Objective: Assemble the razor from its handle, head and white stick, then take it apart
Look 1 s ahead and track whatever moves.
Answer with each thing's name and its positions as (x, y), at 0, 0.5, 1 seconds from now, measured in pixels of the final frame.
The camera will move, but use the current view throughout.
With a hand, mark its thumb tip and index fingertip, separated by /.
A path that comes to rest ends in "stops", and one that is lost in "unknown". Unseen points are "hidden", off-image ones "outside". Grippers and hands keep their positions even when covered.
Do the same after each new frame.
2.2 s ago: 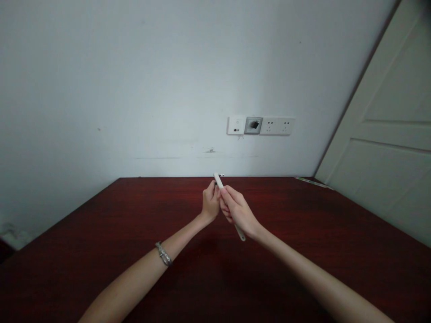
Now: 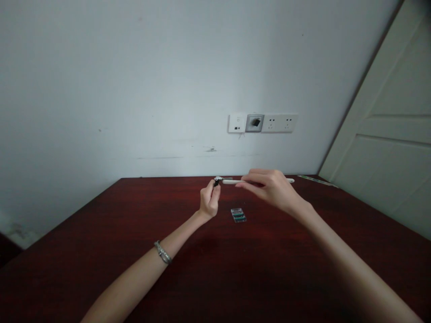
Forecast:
right hand: (241, 185)/(241, 186) (237, 181)/(237, 183) (232, 183)/(232, 190)

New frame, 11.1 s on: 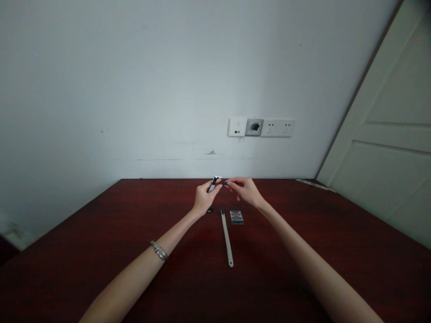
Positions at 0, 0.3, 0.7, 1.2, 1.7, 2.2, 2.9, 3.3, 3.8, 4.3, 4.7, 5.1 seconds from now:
black and silver razor handle: (211, 187) (212, 187) (209, 185) (209, 185) (209, 184) (204, 175) (218, 185) (219, 187) stops
left hand: (220, 186)/(220, 180) (220, 186)/(221, 182) (218, 184)/(217, 181) (217, 183)/(218, 181) (217, 183)/(218, 181) (209, 177)/(212, 175) (223, 187)/(221, 191) (224, 189)/(222, 192) stops
right hand: (227, 182)/(224, 184) (226, 183)/(222, 184) (230, 184)/(227, 175) (229, 185)/(222, 180) (226, 185)/(221, 181) (229, 182)/(223, 179) stops

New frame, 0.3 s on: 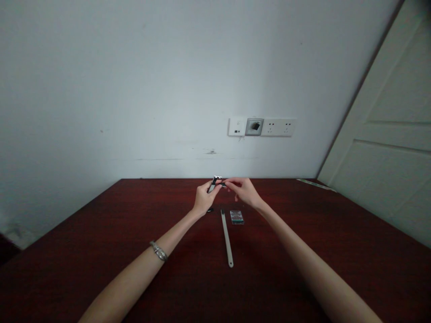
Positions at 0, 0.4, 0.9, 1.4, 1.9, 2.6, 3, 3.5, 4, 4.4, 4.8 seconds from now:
black and silver razor handle: (211, 187) (209, 185) (209, 185) (209, 184) (204, 175) (218, 185) (219, 186) stops
left hand: (220, 186)/(221, 181) (218, 184)/(217, 181) (217, 183)/(218, 181) (217, 183)/(218, 180) (208, 177)/(212, 175) (223, 187)/(221, 191) (224, 189)/(222, 192) stops
right hand: (226, 183)/(222, 184) (230, 184)/(227, 175) (229, 185)/(222, 180) (226, 184)/(221, 181) (229, 182)/(223, 179) stops

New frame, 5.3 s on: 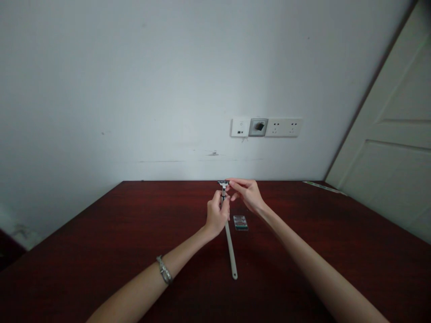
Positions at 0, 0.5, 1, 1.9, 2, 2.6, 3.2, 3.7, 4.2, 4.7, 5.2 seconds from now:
black and silver razor handle: (224, 195) (224, 195) (223, 195) (218, 189) (217, 188) (221, 191) (224, 194) (221, 193) (220, 193) (221, 194) (219, 212)
razor head with green strip: (224, 181) (225, 182) (223, 182) (213, 172) (213, 171) (217, 173) (225, 172) (220, 174) (219, 173) (220, 173) (218, 192)
left hand: (229, 197)/(229, 200) (230, 197)/(230, 200) (229, 196)/(230, 199) (224, 186)/(222, 187) (224, 186)/(222, 186) (230, 189)/(225, 189) (228, 186)/(228, 187) (224, 185)/(223, 188) (222, 186)/(221, 188) (223, 186)/(222, 188) (198, 172)/(199, 180)
right hand: (230, 183)/(226, 181) (231, 183)/(225, 182) (229, 184)/(224, 182) (232, 192)/(233, 195) (227, 202)/(231, 206) (222, 206)/(230, 216) (224, 208)/(223, 215) (227, 199)/(231, 210) (220, 201)/(226, 209) (219, 201)/(223, 204) (218, 220)/(224, 227)

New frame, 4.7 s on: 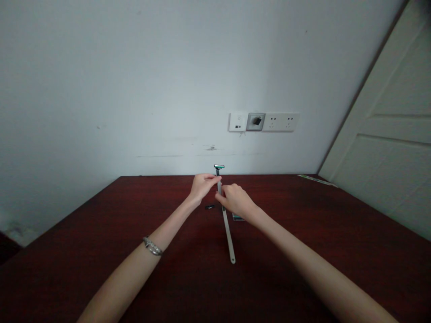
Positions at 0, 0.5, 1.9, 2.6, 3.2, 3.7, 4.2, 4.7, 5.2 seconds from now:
black and silver razor handle: (220, 187) (218, 203) (212, 227) stops
razor head with green strip: (219, 166) (217, 185) (208, 210) stops
black razor head: (209, 207) (209, 207) (209, 207) (209, 207) (209, 207) (210, 206) (210, 204) (212, 187) (222, 190)
left hand: (222, 178)/(221, 180) (198, 165)/(198, 172) (177, 169)/(184, 177) (203, 191)/(204, 192) (213, 207)/(213, 206) (214, 208)/(213, 206) (213, 204)/(213, 204) (219, 185)/(218, 186) (225, 186)/(225, 185)
right hand: (219, 193)/(222, 195) (218, 210)/(223, 217) (212, 234)/(216, 237) (237, 192)/(245, 203) (244, 186)/(249, 197) (242, 188)/(249, 199) (240, 190)/(246, 200) (233, 194)/(229, 197) (220, 198)/(220, 196)

